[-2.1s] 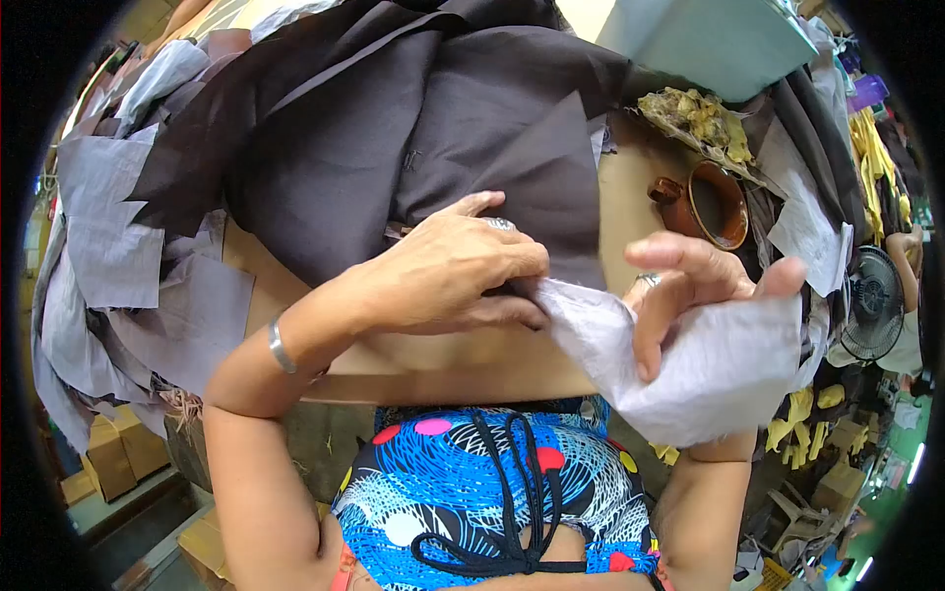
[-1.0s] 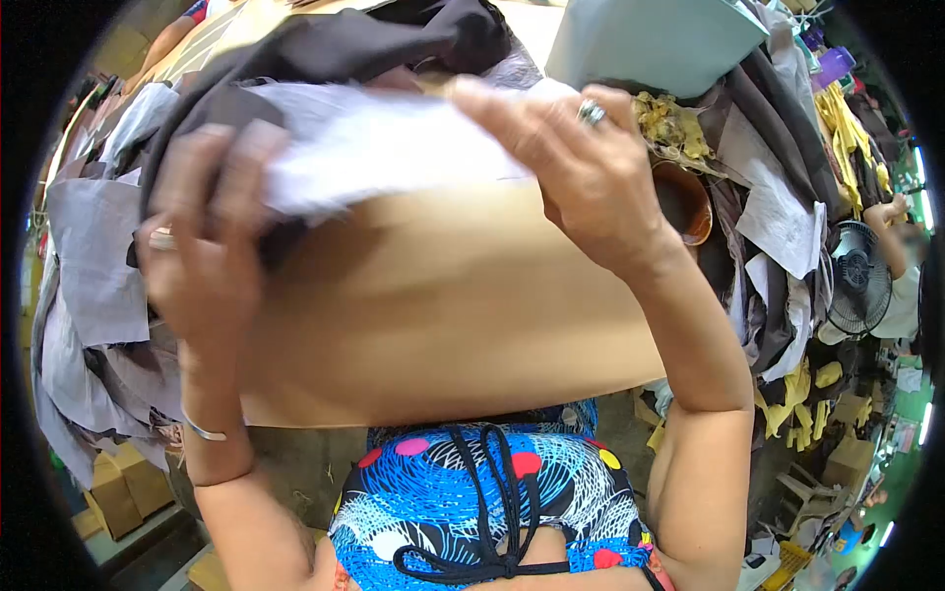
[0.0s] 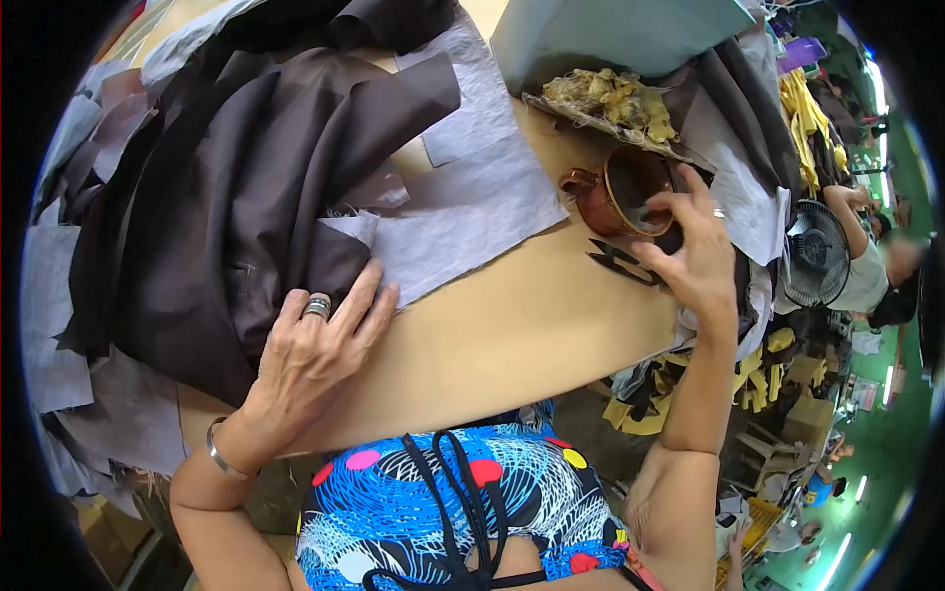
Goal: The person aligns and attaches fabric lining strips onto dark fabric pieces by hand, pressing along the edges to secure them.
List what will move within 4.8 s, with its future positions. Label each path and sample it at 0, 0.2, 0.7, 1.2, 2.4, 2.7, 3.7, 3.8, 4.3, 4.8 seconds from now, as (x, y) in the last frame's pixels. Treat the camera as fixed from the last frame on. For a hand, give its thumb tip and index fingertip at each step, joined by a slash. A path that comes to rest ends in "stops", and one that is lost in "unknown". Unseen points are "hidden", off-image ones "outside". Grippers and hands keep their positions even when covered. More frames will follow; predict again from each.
dark brown garment piece with lilac lining strips: (266, 222) (266, 230) (265, 229) (265, 230) (280, 223) (275, 222) (259, 241) (261, 241) (267, 232) (225, 272)
left hand: (351, 323)/(379, 285) (352, 326)/(380, 288) (346, 334)/(374, 293) (346, 335)/(371, 294) (351, 330)/(368, 289) (347, 343)/(368, 301) (338, 353)/(347, 331) (343, 351)/(352, 328) (350, 349)/(357, 321) (134, 357)/(107, 334)
right hand: (646, 247)/(659, 208) (655, 270)/(652, 235) (567, 254)/(558, 209) (541, 275)/(527, 226) (646, 243)/(661, 202) (657, 252)/(669, 228) (440, 329)/(409, 282) (417, 341)/(383, 297) (426, 341)/(389, 310) (509, 277)/(477, 226)

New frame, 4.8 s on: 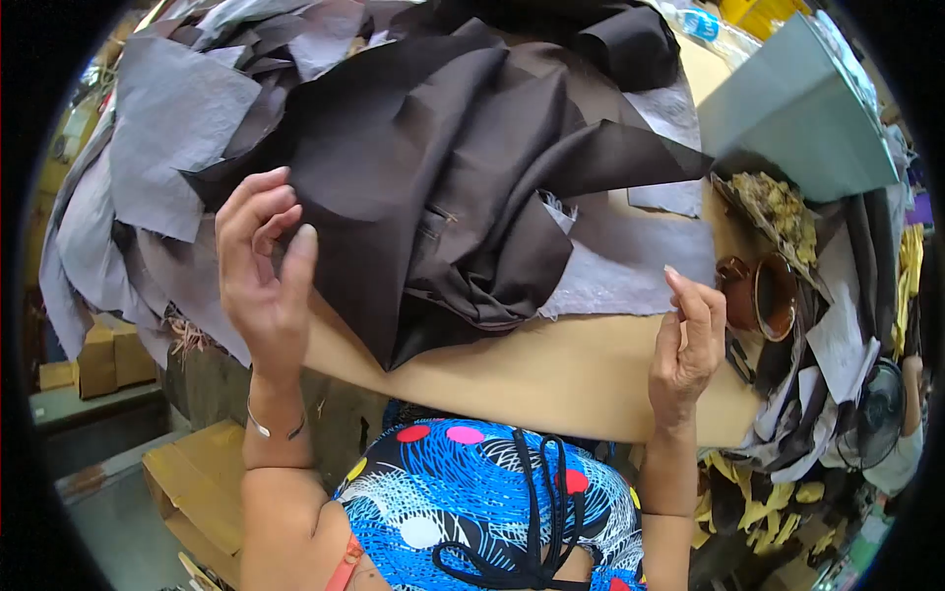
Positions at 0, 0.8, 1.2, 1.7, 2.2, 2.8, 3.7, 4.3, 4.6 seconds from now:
dark brown garment piece with lilac lining strips: (450, 199) (500, 185) (460, 195) (452, 206) (355, 77) (477, 172) (484, 183) (469, 185) (467, 180)
left hand: (298, 222)/(284, 183) (360, 192)/(354, 176) (265, 235)/(288, 210) (300, 255)/(320, 232) (197, 46)/(188, 10) (424, 198)/(467, 188) (514, 283)/(538, 281) (562, 284)/(586, 196) (527, 231)/(565, 210)
right hand: (660, 324)/(663, 271) (574, 329)/(563, 278) (572, 343)/(568, 288) (601, 333)/(618, 280) (656, 337)/(717, 297) (603, 359)/(646, 279) (684, 300)/(705, 224) (481, 404)/(434, 366) (493, 411)/(465, 358)

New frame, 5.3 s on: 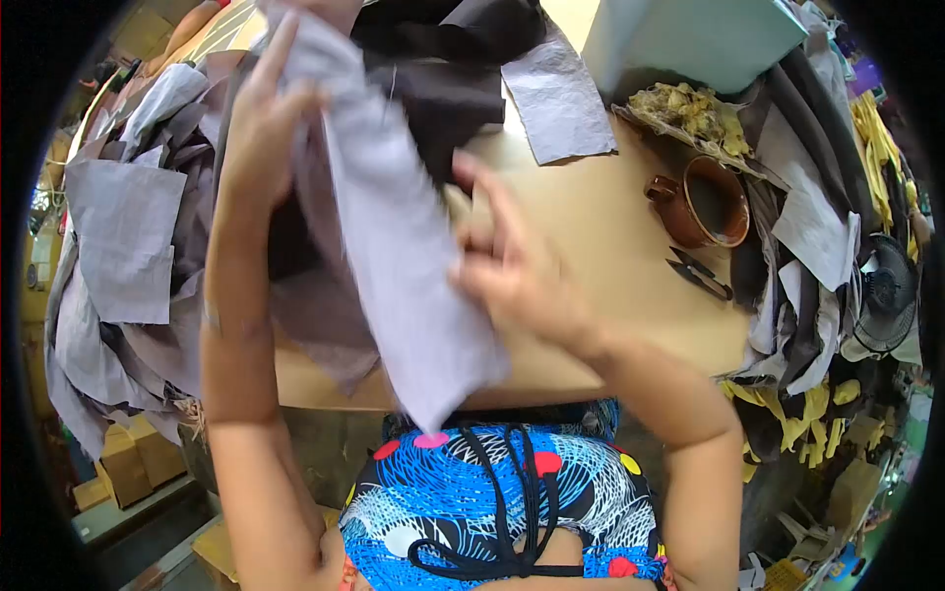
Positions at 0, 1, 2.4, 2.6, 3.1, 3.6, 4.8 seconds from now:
dark brown garment piece with lilac lining strips: (362, 170) (375, 183) (365, 175) (368, 177) (357, 187) (363, 190) (358, 197)
left hand: (306, 98)/(292, 27) (556, 394)/(597, 363) (436, 141)/(418, 116) (435, 141)/(419, 115) (446, 144)/(424, 116) stops
right hand: (455, 266)/(460, 166) (509, 308)/(512, 217) (692, 259)/(707, 208) (712, 256)/(732, 216) (703, 266)/(708, 233) (461, 206)/(430, 194) (508, 279)/(473, 275)

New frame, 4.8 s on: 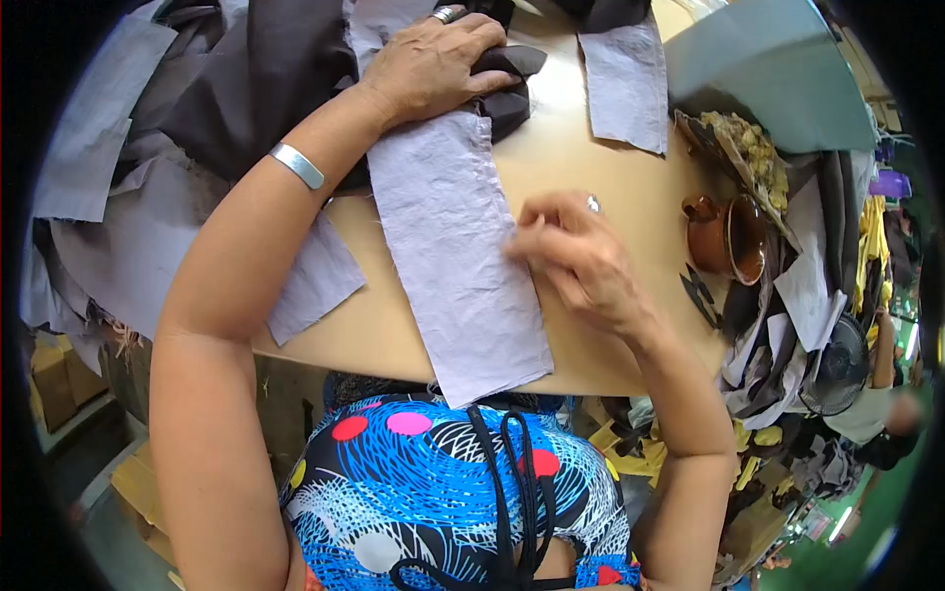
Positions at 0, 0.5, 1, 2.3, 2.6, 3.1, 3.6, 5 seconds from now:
dark brown garment piece with lilac lining strips: (376, 103) (374, 95) (369, 90) (372, 126) (374, 123) (376, 83) (375, 89) (488, 78)
left hand: (501, 77)/(493, 45) (503, 78)/(492, 42) (494, 69)/(488, 37) (503, 62)/(497, 33) (504, 64)/(496, 34) (510, 51)/(513, 10) (193, 162)/(190, 99) outside
right hand: (536, 249)/(503, 233) (670, 309)/(651, 273) (720, 287)/(741, 253) (560, 379)/(536, 361) (550, 366)/(530, 346) (586, 324)/(563, 296) (592, 312)/(593, 270) (668, 290)/(686, 102)

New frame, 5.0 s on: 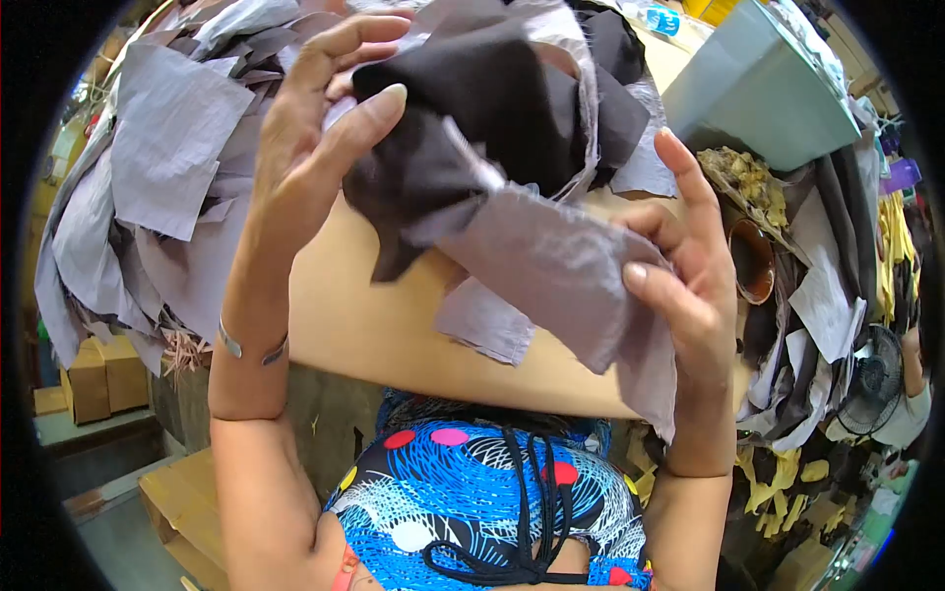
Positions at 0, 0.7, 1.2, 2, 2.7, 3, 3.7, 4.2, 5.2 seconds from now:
dark brown garment piece with lilac lining strips: (495, 163) (434, 176) (471, 173) (509, 171) (494, 169) stops
left hand: (386, 85)/(408, 36) (405, 61)/(436, 30) unknown
right hand: (634, 293)/(647, 151) (584, 381)/(594, 256) unknown

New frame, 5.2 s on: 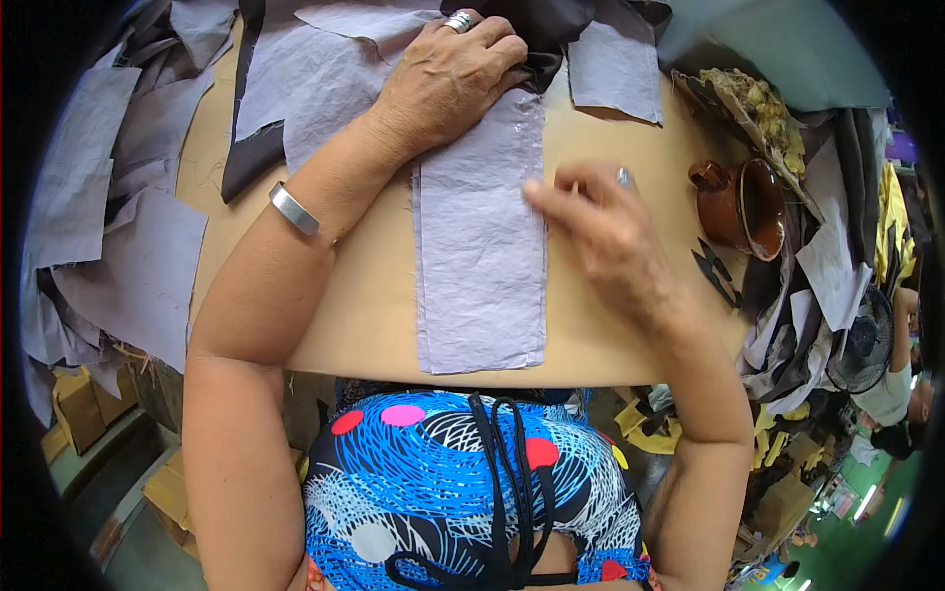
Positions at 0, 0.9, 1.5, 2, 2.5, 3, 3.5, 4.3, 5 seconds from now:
dark brown garment piece with lilac lining strips: (421, 89) (434, 72) (423, 90) (421, 99) (418, 112) (416, 115) (423, 114) (437, 21) hidden
left hand: (517, 78)/(510, 59) (517, 75)/(514, 59) (520, 77)/(511, 62) (519, 78)/(509, 60) (519, 75)/(508, 59) (517, 76)/(506, 61) (518, 76)/(510, 60) (546, 22)/outside unknown
right hand: (570, 212)/(535, 191) (752, 278)/(772, 248) (568, 254)/(531, 238) (567, 331)/(532, 326) (560, 362)/(531, 339) (577, 332)/(546, 322) (570, 272)/(538, 244) (649, 245)/(648, 206) (627, 266)/(631, 218)

